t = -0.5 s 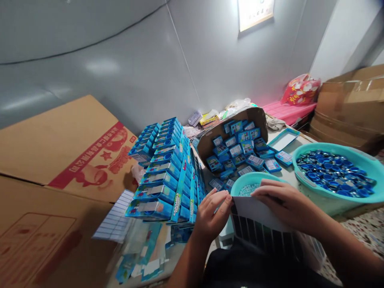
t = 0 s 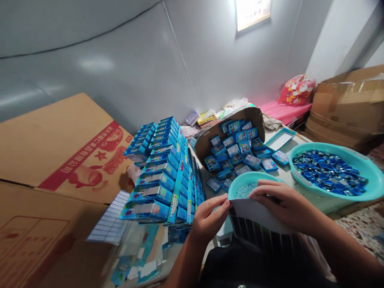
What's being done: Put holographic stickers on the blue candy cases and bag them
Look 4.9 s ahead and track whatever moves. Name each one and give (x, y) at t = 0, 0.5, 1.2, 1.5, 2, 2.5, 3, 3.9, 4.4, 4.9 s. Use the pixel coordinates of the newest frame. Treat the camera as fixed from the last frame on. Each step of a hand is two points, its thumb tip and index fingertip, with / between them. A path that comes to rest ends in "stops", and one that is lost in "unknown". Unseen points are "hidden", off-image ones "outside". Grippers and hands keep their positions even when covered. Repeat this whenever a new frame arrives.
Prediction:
holographic sticker sheet: (263, 227) (257, 223) (243, 223) (245, 226) (248, 221) (250, 223) (252, 231) (248, 232) (245, 228) (261, 208)
left hand: (227, 208)/(232, 203) (224, 204)/(230, 199) (230, 200)/(235, 193) (241, 207)/(240, 197) (237, 208)/(236, 204) (232, 210)/(241, 201) (232, 212)/(236, 207) (228, 211)/(232, 199) (229, 221)/(232, 221) (192, 231)/(184, 225)
right hand: (254, 195)/(248, 202) (248, 194)/(245, 201) (238, 201)/(241, 213) (241, 208)/(243, 220) (241, 205)/(231, 212) (241, 204)/(238, 214) (239, 203)/(240, 215) (237, 202)/(237, 213) (237, 201)/(236, 211) (257, 181)/(257, 187)

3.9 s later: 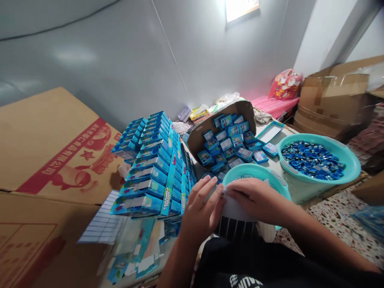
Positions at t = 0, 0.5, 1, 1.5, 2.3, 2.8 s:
holographic sticker sheet: (239, 218) (236, 215) (252, 196) (239, 194) stops
small holographic sticker: hidden hidden (202, 218) (123, 169) (150, 145) (154, 151)
left hand: (220, 200)/(223, 188) (221, 210)/(224, 209) (184, 220)/(175, 214) (113, 166)/(108, 165) (147, 145)/(148, 149) (148, 148)/(143, 142)
right hand: (228, 191)/(229, 201) (228, 191)/(228, 200) (248, 171)/(248, 177) (192, 159)/(185, 154) (151, 145)/(157, 147) (151, 146)/(167, 146)

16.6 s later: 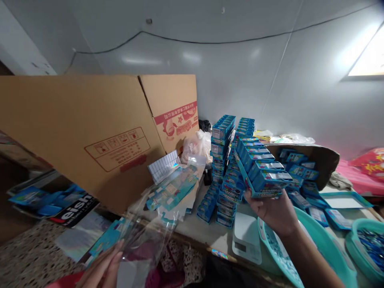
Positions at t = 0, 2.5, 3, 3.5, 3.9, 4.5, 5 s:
card of blue candy cases: (259, 166) hidden hidden outside outside outside outside
clear plastic bag: hidden outside outside outside (22, 274) hidden hidden

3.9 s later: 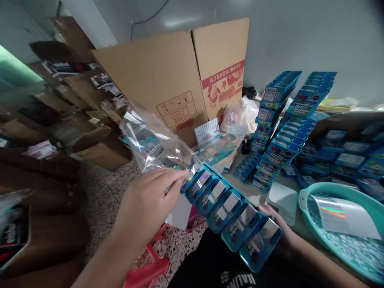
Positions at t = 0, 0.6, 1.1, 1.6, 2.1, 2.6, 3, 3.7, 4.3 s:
card of blue candy cases: (227, 212) (217, 222) (216, 222) (218, 217) (221, 215) (223, 216) (224, 219) (222, 215) (221, 214)
clear plastic bag: (161, 148) hidden hidden (197, 157) (195, 141) (189, 146) (190, 147) (184, 149) (167, 138)
left hand: (181, 176)/(189, 172) (191, 159)/(191, 161) (196, 167)/(193, 166) (190, 168)/(191, 166) (175, 170)/(175, 169) (172, 193)/(176, 184) (168, 185)/(170, 179) (161, 193)/(166, 182) (185, 196)/(194, 193)
right hand: (257, 207)/(252, 216) (253, 214)/(239, 224) (254, 215)/(232, 224) (252, 212)/(231, 213) (256, 211)/(228, 206) (256, 215)/(233, 211) (256, 216)/(231, 206) (258, 217)/(235, 207) (256, 225)/(232, 208)

